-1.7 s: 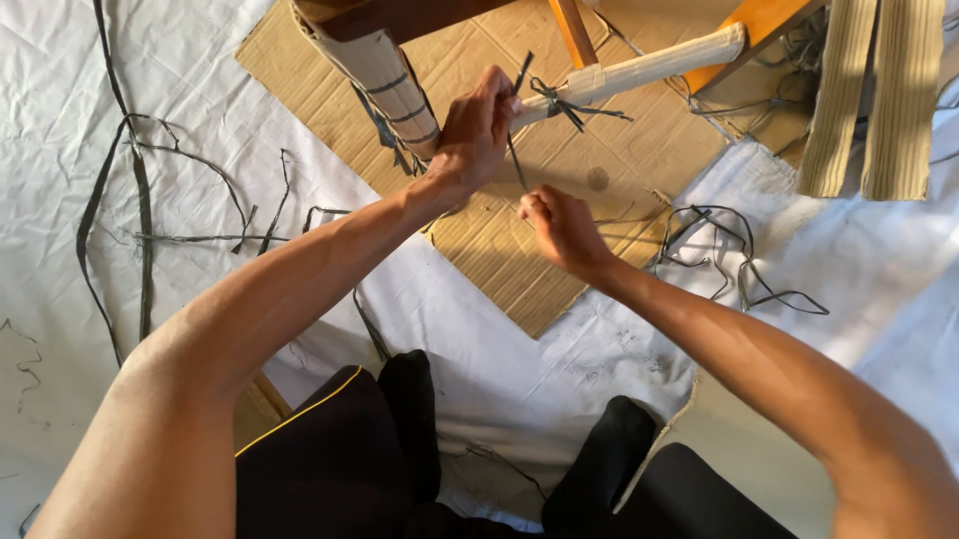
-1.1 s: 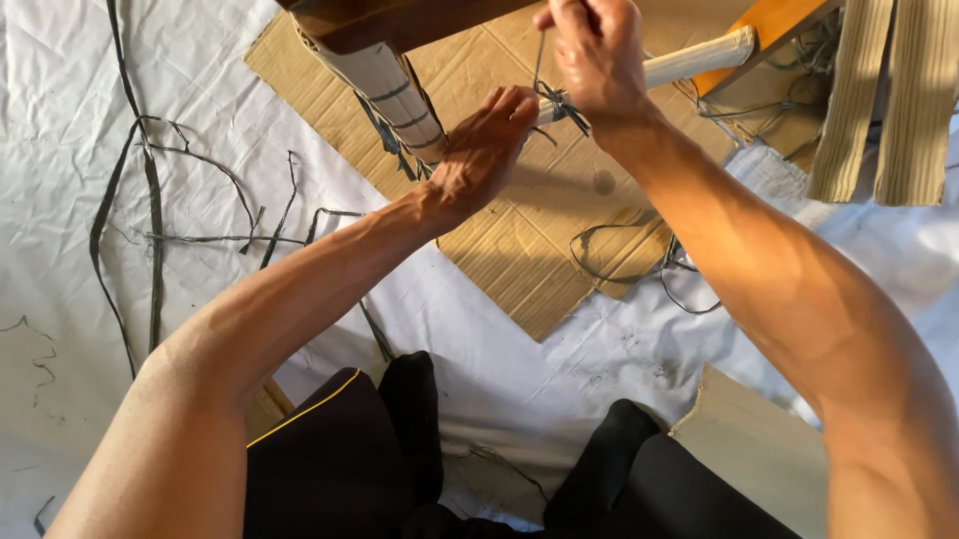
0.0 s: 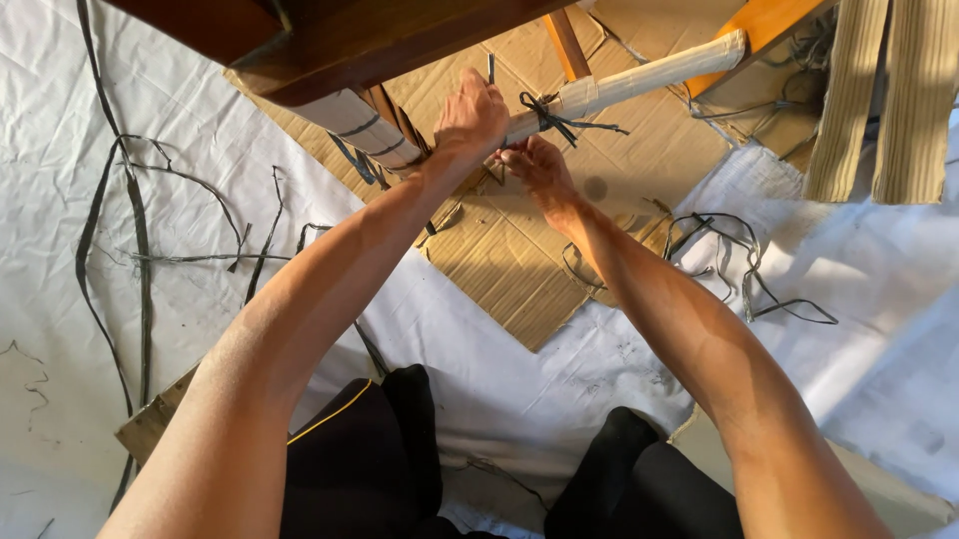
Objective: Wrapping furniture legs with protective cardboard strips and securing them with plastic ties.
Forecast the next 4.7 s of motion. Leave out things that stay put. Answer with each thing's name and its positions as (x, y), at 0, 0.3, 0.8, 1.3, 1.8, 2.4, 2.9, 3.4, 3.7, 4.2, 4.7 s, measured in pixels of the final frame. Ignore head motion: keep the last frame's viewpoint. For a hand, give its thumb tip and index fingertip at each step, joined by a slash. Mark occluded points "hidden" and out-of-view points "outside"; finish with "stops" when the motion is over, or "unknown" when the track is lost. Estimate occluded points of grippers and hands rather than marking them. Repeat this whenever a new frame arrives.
dark plastic tie strip: (496, 150) (512, 130) (509, 122) (520, 116) (529, 88) (530, 92) (522, 95) (515, 107) (507, 123) (512, 115) (515, 115)
left hand: (493, 87)/(483, 95) (501, 68)/(499, 76) (486, 52)/(489, 66) (513, 123)/(503, 123) (534, 90)/(524, 89) (520, 102)/(517, 101) (518, 66)/(500, 54) (508, 118)/(499, 111) (524, 151)/(517, 158) (511, 146)/(520, 158) (510, 101)/(505, 125)
right hand: (503, 151)/(509, 153) (518, 152)/(515, 159) (520, 183)/(520, 189) (526, 112)/(528, 110) (520, 111)/(514, 113) (530, 118)/(540, 106) (532, 106)/(543, 110) (553, 101)/(559, 107) (499, 99)/(513, 100) (505, 88)/(513, 92) (512, 114)/(511, 106)

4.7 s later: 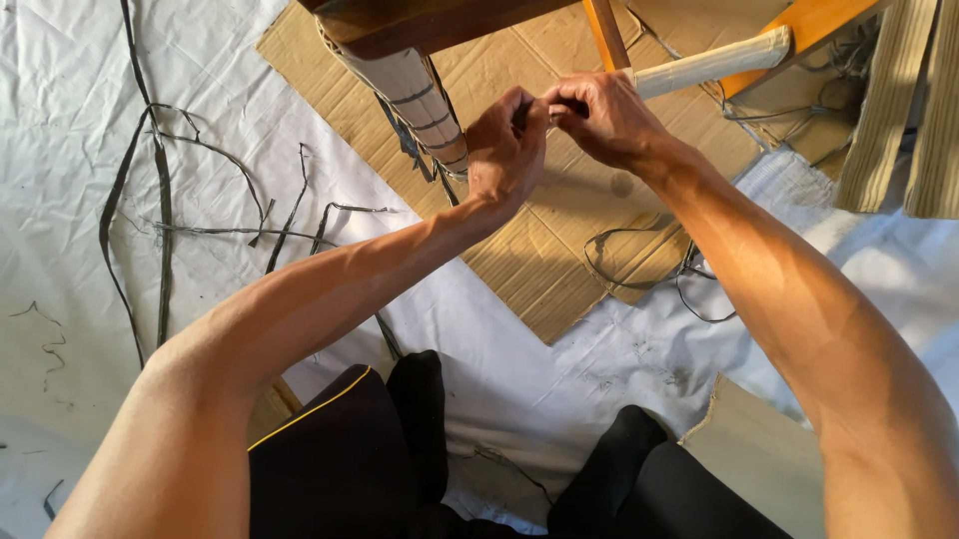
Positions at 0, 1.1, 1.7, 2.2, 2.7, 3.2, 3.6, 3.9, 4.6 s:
dark plastic tie strip: (751, 222) (751, 222) (751, 222) (751, 222) (751, 222) (772, 222) (766, 197) (655, 172) (604, 192)
left hand: (544, 100)/(536, 124) (542, 111)/(529, 84) (532, 101)/(536, 98) (524, 97)/(521, 93) (512, 103)/(521, 72) (521, 108)/(529, 76) (521, 106)/(532, 73) (597, 178)/(578, 169) (581, 217)/(580, 208)
right hand: (545, 113)/(543, 105) (548, 113)/(552, 97) (548, 98)/(561, 89) (569, 148)/(574, 145) (738, 210)/(741, 205) (695, 266)/(713, 262) (688, 204)/(704, 210) (597, 232)/(607, 226) (613, 129)/(598, 136)

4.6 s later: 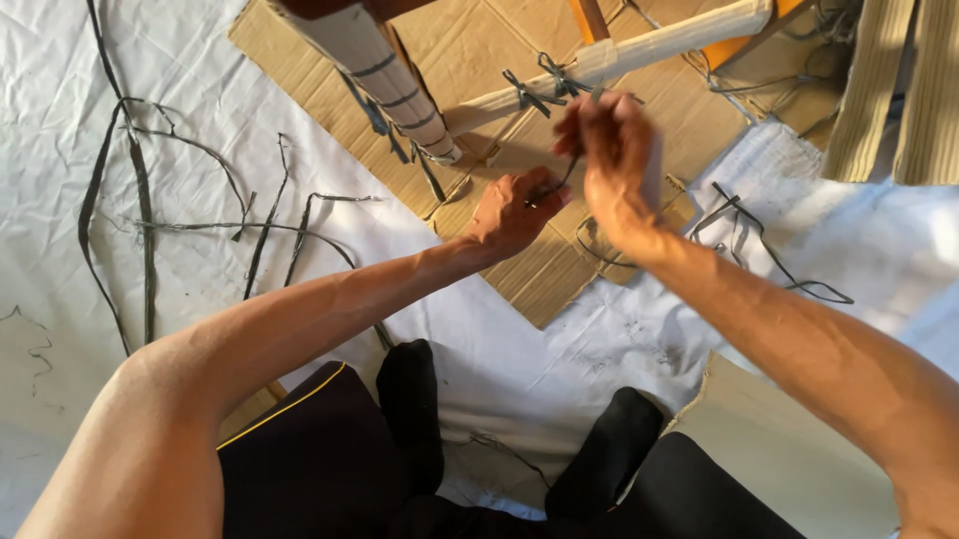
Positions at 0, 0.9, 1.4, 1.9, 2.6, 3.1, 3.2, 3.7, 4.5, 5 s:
dark plastic tie strip: (569, 168) (472, 134) (472, 130) (471, 125) (473, 124) (492, 114) (494, 116) (502, 115) (530, 70) (526, 98)
left hand: (561, 199)/(560, 190) (517, 160)/(517, 143) (518, 156)/(504, 145) (511, 154)/(505, 140) (511, 150)/(503, 132) (489, 148)/(484, 154) (499, 129)/(489, 137) (494, 68)/(498, 88) (531, 73)/(521, 83) (510, 62)/(511, 51)
right hand: (585, 106)/(571, 115) (493, 99)/(498, 100) (493, 99)/(505, 110) (485, 105)/(493, 109) (481, 99)/(493, 91) (515, 151)/(516, 151) (510, 169)/(509, 176) (498, 121)/(495, 132) (512, 120)/(524, 105) (519, 144)/(517, 142)

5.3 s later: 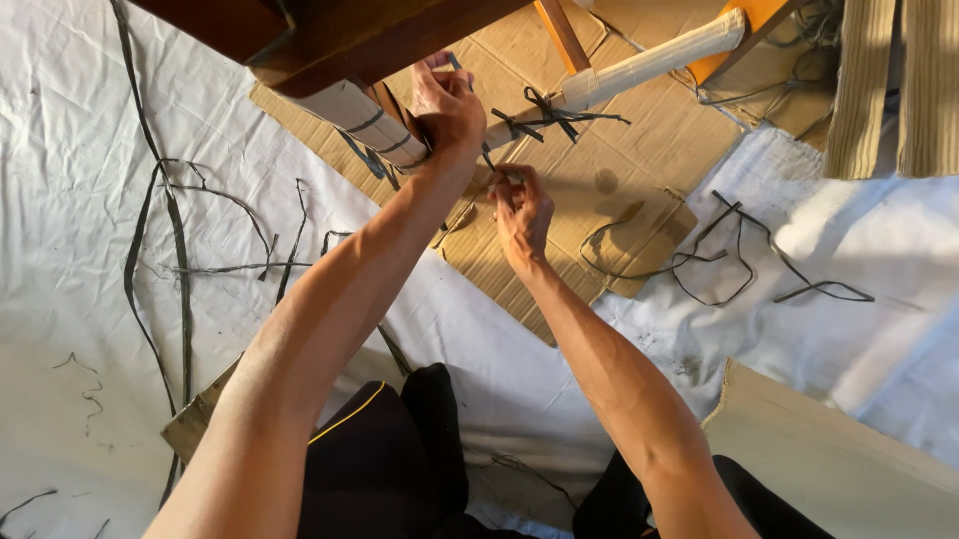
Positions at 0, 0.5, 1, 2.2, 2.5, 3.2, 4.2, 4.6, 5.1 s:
dark plastic tie strip: (485, 151) (499, 148) hidden (512, 160) (515, 162) (509, 159) (484, 153) (482, 153) (476, 160)
left hand: (455, 65)/(443, 55) (491, 128)/(495, 124) (491, 190)/(497, 179) (489, 155)/(489, 156) (494, 160)/(487, 151) (489, 151)/(494, 148) (482, 204)/(474, 193) (494, 181)/(502, 180) (471, 186)/(479, 186)
right hand: (496, 172)/(496, 164) (504, 171)/(499, 158) (495, 165)/(494, 148) (502, 156)/(516, 155) (506, 164)/(514, 161) (505, 170)/(511, 167) (495, 161)/(498, 147) (487, 143)/(492, 147) (487, 147)/(479, 145)

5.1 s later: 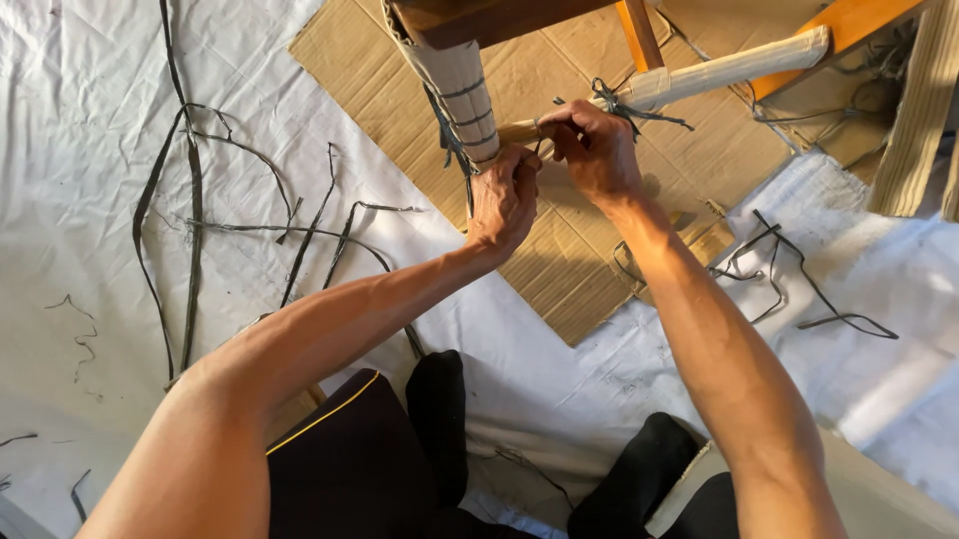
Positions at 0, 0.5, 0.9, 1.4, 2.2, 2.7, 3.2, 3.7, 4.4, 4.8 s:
left hand: (529, 162)/(535, 163) (541, 134)/(536, 145) (545, 146)/(537, 140) (539, 151)/(538, 159) (536, 150)/(541, 159) (549, 148)/(547, 134) stops
right hand: (552, 124)/(545, 121) (547, 149)/(537, 137) (544, 134)/(540, 132) (544, 136)/(549, 137) (549, 139)/(554, 135) (548, 145)/(554, 136) (563, 146)/(555, 136) (561, 142)/(550, 132) (552, 134)/(566, 131) (563, 135)/(568, 136)

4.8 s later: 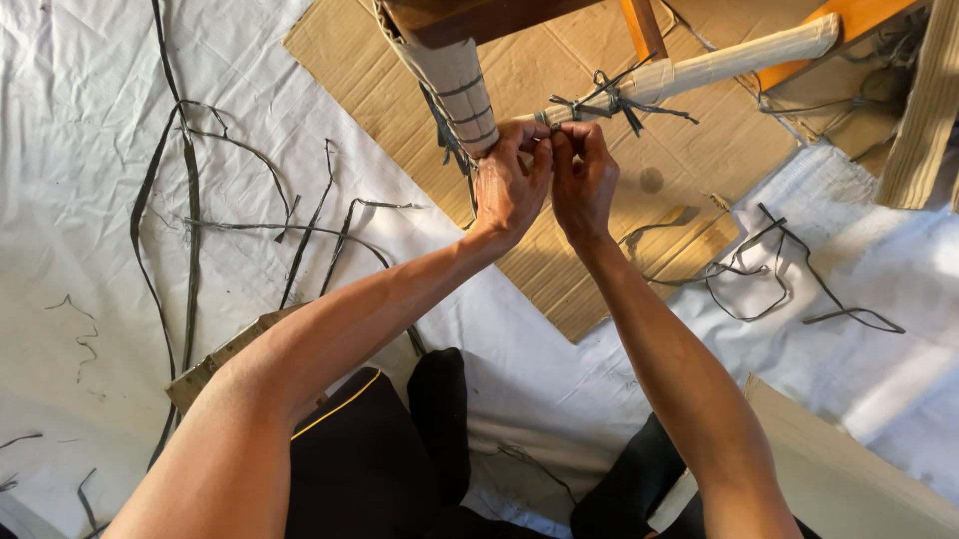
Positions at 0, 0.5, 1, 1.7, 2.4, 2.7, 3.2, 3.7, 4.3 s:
curved grey plastic tie strip: (625, 241) (625, 241) (625, 241) (625, 241) (625, 241) (665, 235) (777, 129) (727, 147) (776, 82)
left hand: (547, 144)/(543, 134) (544, 144)/(542, 136) (543, 143)/(539, 135) (529, 129)/(521, 124) (496, 294)/(501, 273) (528, 281)/(532, 258) (655, 96)/(658, 85) (693, 65)/(671, 52) (703, 36)/outside
right hand: (557, 134)/(562, 135) (563, 131)/(557, 140) (557, 137)/(553, 145) (566, 139)/(566, 147) (742, 199)/(750, 194) (642, 269)/(657, 249) (709, 141)/(703, 142) (670, 102)/(668, 99) (701, 134)/(690, 144)

